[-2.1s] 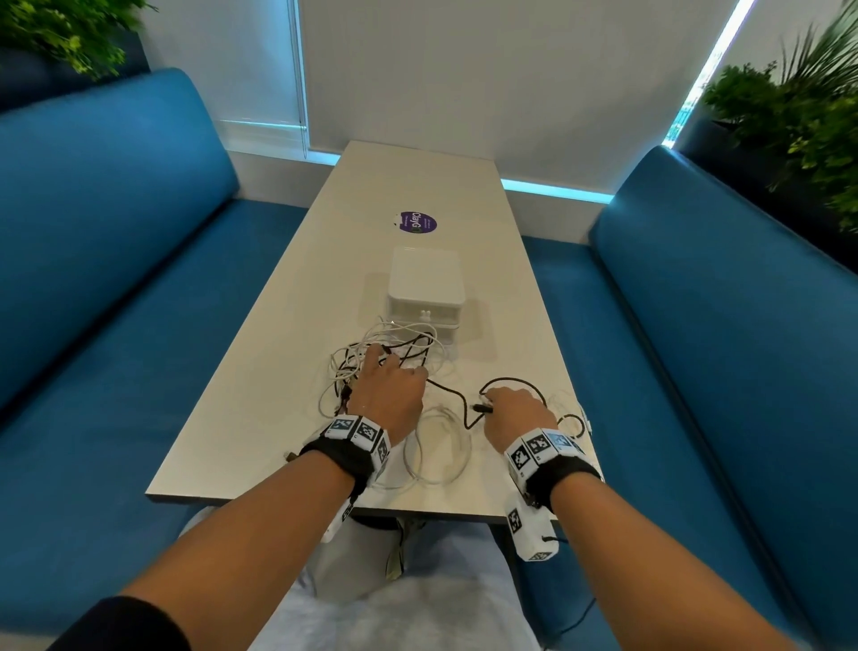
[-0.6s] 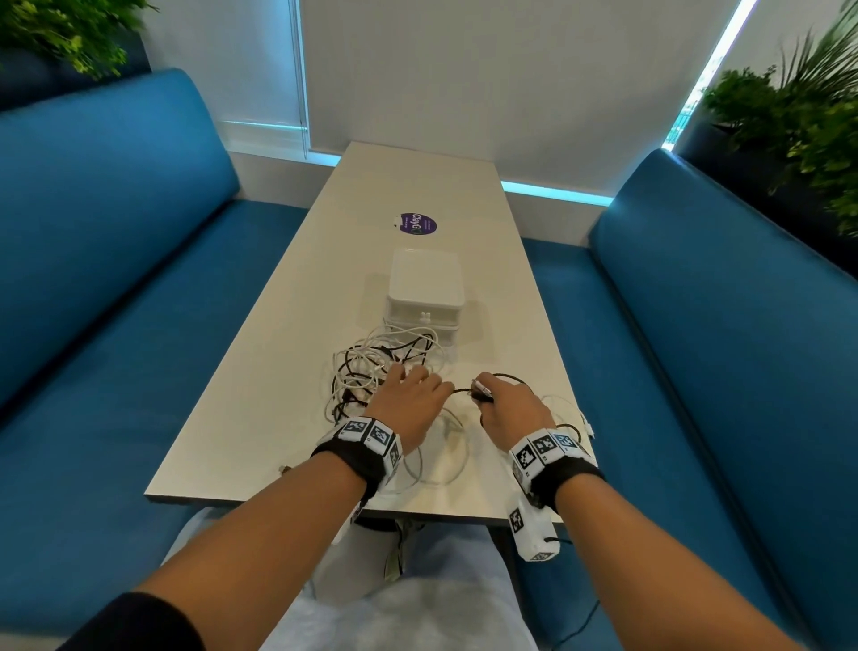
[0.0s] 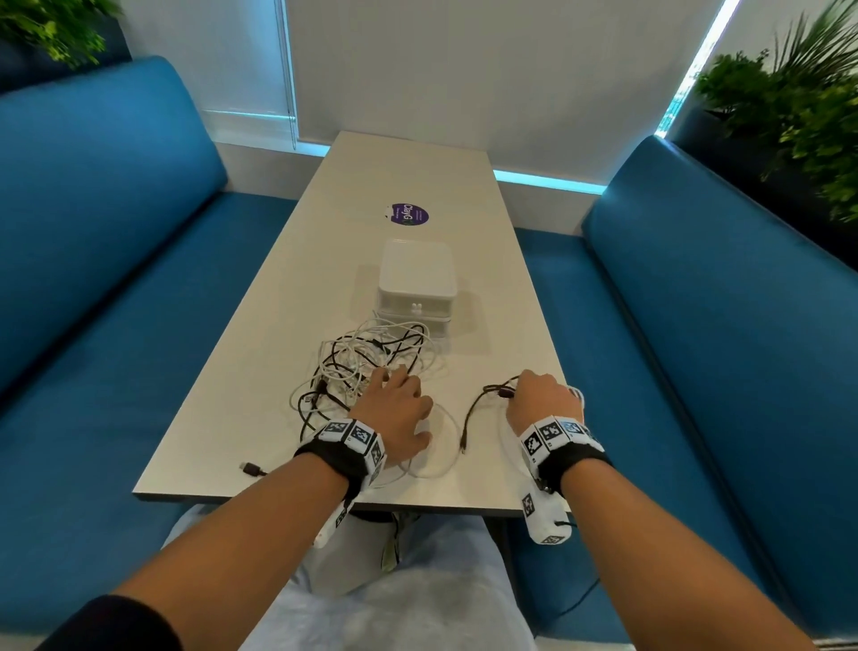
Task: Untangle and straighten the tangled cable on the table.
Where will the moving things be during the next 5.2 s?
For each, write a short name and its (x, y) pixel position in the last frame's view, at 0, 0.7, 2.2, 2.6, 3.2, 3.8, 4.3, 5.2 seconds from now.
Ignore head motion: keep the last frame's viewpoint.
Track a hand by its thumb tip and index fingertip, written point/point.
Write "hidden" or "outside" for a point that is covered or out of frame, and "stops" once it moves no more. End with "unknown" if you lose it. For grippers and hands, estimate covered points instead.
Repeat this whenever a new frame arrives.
tangle of black and white cables: (359, 369) (367, 358) (366, 363) (371, 360) (370, 358) (371, 358) stops
black cable: (503, 396) (517, 402) (498, 409) (509, 414) (509, 413) (516, 409) (498, 396) (507, 402)
white cable: (432, 440) (432, 440) (432, 440) (404, 447) (412, 437) (425, 445) (426, 431) (417, 453)
left hand: (431, 433)/(420, 414) (399, 384)/(415, 389) (385, 407)/(369, 409) (383, 441)/(372, 439) (404, 386)/(394, 398) (422, 393)/(425, 402) (413, 407)/(408, 414) (411, 400)/(413, 408)
right hand: (528, 395)/(523, 400) (466, 403)/(465, 409) (415, 419)/(421, 431) (435, 408)/(425, 418) (422, 395)/(422, 417) (430, 377)/(432, 399) (458, 373)/(450, 388) (424, 396)/(428, 401)

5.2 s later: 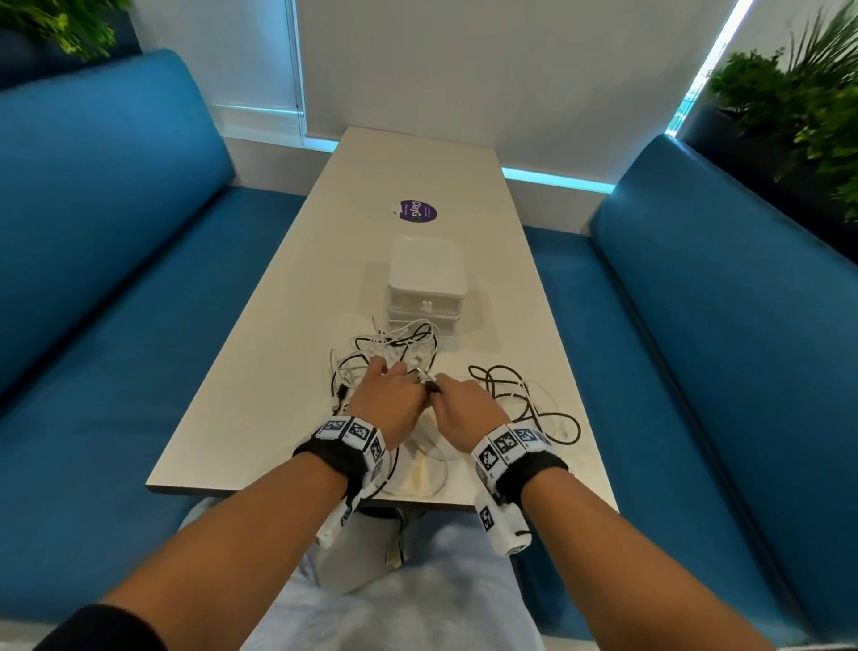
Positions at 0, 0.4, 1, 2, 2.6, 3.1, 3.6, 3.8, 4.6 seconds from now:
tangle of black and white cables: (386, 357) (386, 359) (388, 362) (386, 364) (384, 395) (379, 388) (382, 388) (393, 409) (392, 419)
white cable: (426, 450) (433, 431) (448, 417) (447, 445) (449, 418) (449, 422) (454, 431) stops
left hand: (420, 396)/(422, 405) (422, 400)/(416, 401) (404, 413)/(415, 407) (419, 404)/(410, 401) (421, 389)/(395, 380) (409, 402)/(415, 407) (408, 414)/(423, 412) (409, 414)/(404, 339) (400, 421)/(386, 397)
right hand: (433, 393)/(437, 398) (456, 395)/(462, 394) (507, 391)/(506, 393) (439, 398)/(450, 396) (468, 392)/(475, 392) (469, 401)/(475, 397) (465, 407)/(473, 404) (466, 408)/(474, 406) (459, 411)/(467, 409)

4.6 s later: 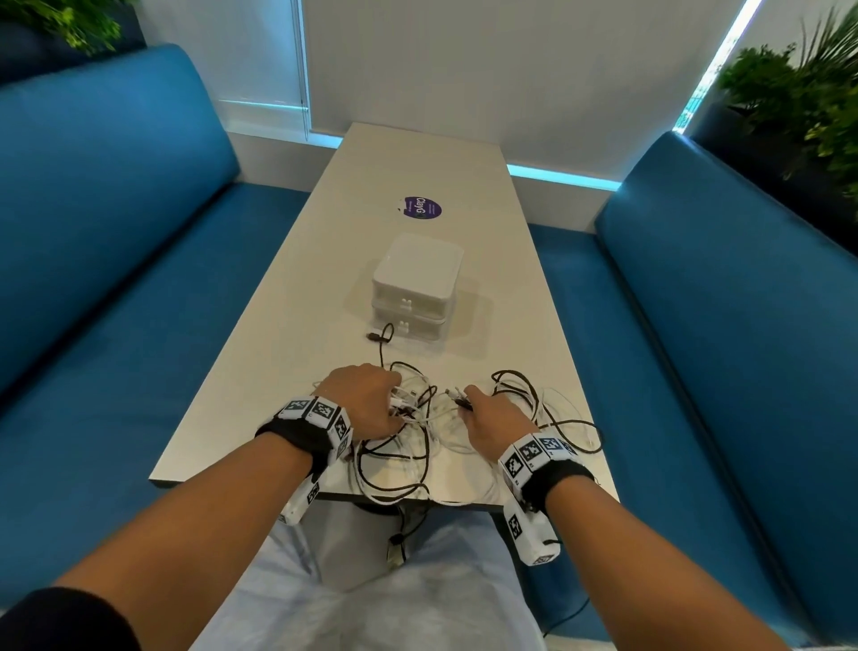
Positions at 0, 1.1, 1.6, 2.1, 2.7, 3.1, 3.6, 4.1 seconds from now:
tangle of black and white cables: (395, 416) (353, 383) (333, 380) (328, 382) (332, 378) (331, 377) (331, 373) (315, 376)
black cable: (526, 403) (519, 383) (554, 389) (533, 408) (545, 404) (538, 406) (561, 404) (595, 421)
white cable: (453, 432) (448, 415) (456, 404) (437, 415) (445, 403) (446, 412) (461, 406) (618, 421)
left hand: (403, 418)/(390, 394) (401, 388)/(411, 389) (382, 393)/(394, 387) (383, 393)/(394, 391) (400, 382)/(399, 382) (410, 380)/(402, 382) (406, 406)/(413, 369) (405, 437)/(390, 388)
right hand: (462, 409)/(470, 406) (468, 381)/(474, 380) (513, 374)/(515, 374) (447, 394)/(446, 384) (471, 381)/(465, 348) (452, 390)/(450, 383) (515, 401)/(513, 394) (560, 410)/(564, 404)

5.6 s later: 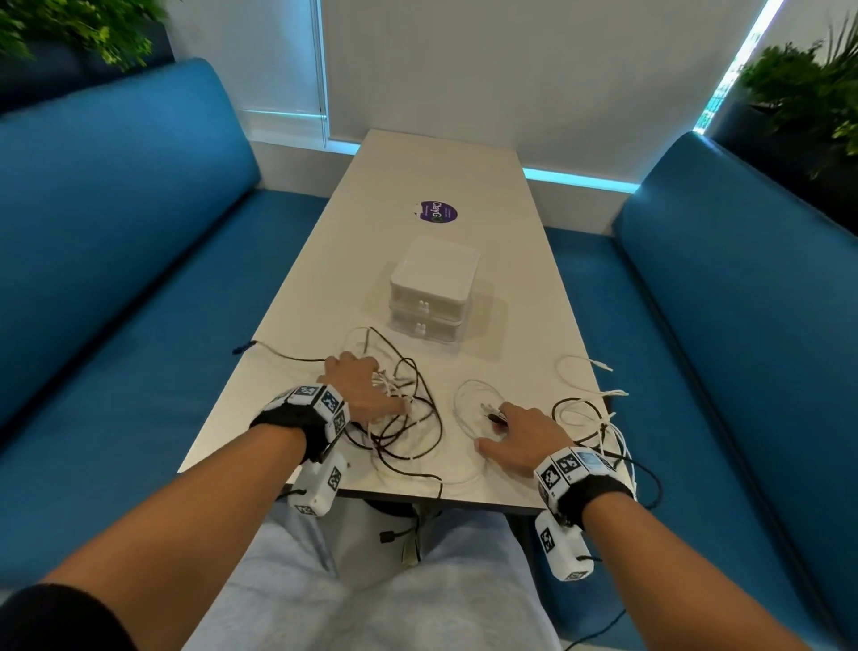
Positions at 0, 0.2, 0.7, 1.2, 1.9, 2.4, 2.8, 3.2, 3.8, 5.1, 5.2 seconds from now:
tangle of black and white cables: (389, 400) (416, 408) (418, 413) (388, 381) (389, 381) (388, 381) (388, 380) (383, 376) (387, 378) (375, 378) (376, 378)
black cable: (583, 427) (583, 428) (586, 425) (585, 417) (583, 421) (582, 420) (591, 424) (570, 411) (589, 417) stops
white cable: (603, 427) (604, 428) (605, 428) (606, 427) (607, 443) (609, 441) (616, 439) (594, 424) (611, 421) (610, 431) (612, 432)
left hand: (413, 407)/(375, 375) (441, 428)/(408, 382) (435, 400)/(440, 370) (499, 424)/(494, 401) (463, 380)/(473, 385) (470, 401)/(466, 412) (450, 392)/(451, 398) (461, 399)/(451, 402) (460, 384)/(451, 387) (448, 405)/(440, 418) (449, 407)/(440, 422)
right hand: (479, 442)/(498, 427) (494, 429)/(505, 436) (498, 417)/(503, 426) (496, 399)/(493, 409) (489, 388)/(480, 408) (484, 377)/(476, 396) (540, 381)/(536, 385) (461, 377)/(463, 392) (516, 382)/(523, 385) (501, 367)/(499, 348) (497, 373)/(492, 359)

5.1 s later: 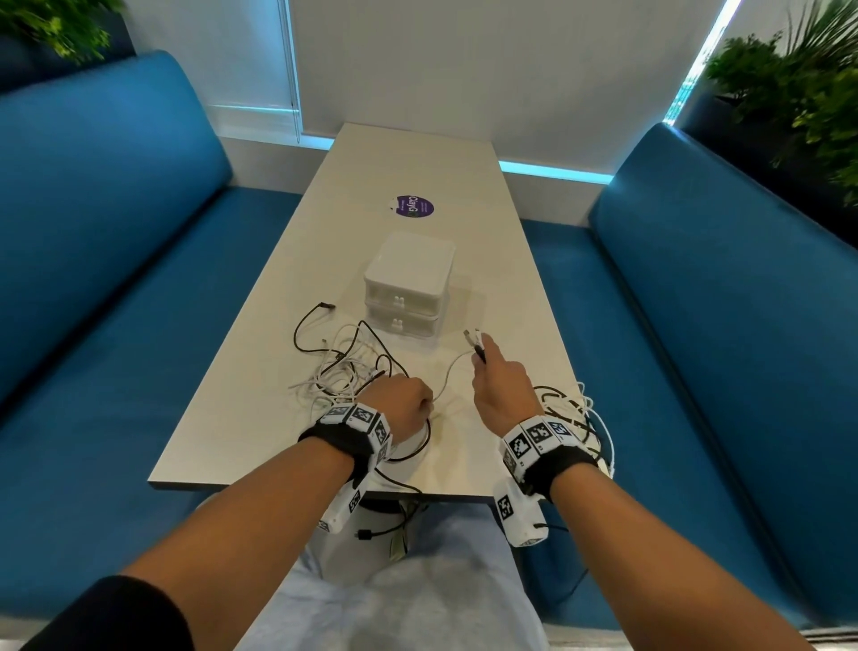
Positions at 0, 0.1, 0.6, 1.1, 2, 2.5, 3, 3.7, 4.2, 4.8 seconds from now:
black cable: (560, 409) (560, 410) (561, 410) (559, 417) (563, 416) (563, 418) (569, 417) (583, 422) (566, 423) (565, 419)
white cable: (585, 419) (586, 419) (593, 420) (588, 427) (590, 420) (591, 419) (588, 419) (608, 433) (589, 434) (592, 427)
left hand: (426, 400)/(419, 413) (427, 402)/(418, 417) (431, 398)/(424, 408) (437, 394)/(438, 412) (443, 399)/(436, 409) (432, 402)/(430, 402) (415, 401)/(419, 401) (415, 407)/(417, 400) (435, 412)/(436, 406) (438, 400)/(430, 401)
right hand: (477, 360)/(475, 341) (473, 366)/(469, 353) (491, 391)/(489, 398) (456, 396)/(455, 408) (466, 395)/(469, 404) (477, 391)/(484, 398) (462, 396)/(460, 394) (512, 391)/(517, 394) (459, 412)/(462, 413) (482, 392)/(485, 399)

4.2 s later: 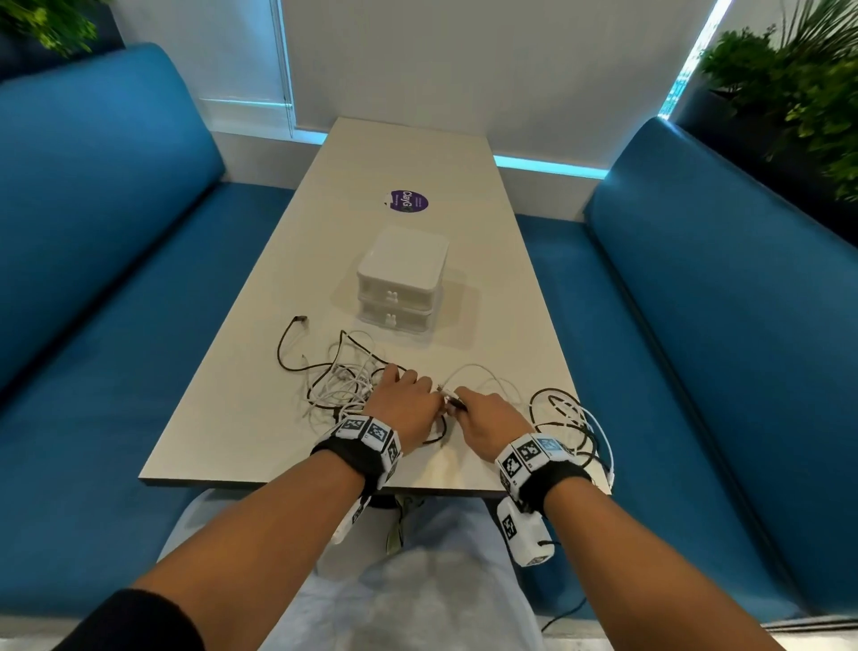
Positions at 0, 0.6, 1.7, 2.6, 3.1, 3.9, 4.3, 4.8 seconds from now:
tangle of black and white cables: (346, 380) (351, 378) (353, 377) (363, 393) (348, 377) (363, 394) (361, 394) (356, 381)
left hand: (428, 406)/(429, 401) (431, 394)/(423, 395) (437, 415)/(463, 369) (403, 380)/(432, 359) (465, 397)/(469, 384) (427, 367)/(439, 364) (385, 432)/(391, 431) (400, 437)/(399, 419)
right hand: (452, 407)/(455, 408) (475, 386)/(478, 394) (473, 396)/(477, 405) (455, 384)/(448, 391) (448, 405)/(451, 409) (453, 396)/(451, 414) (446, 402)/(451, 416) (443, 410)/(452, 422)

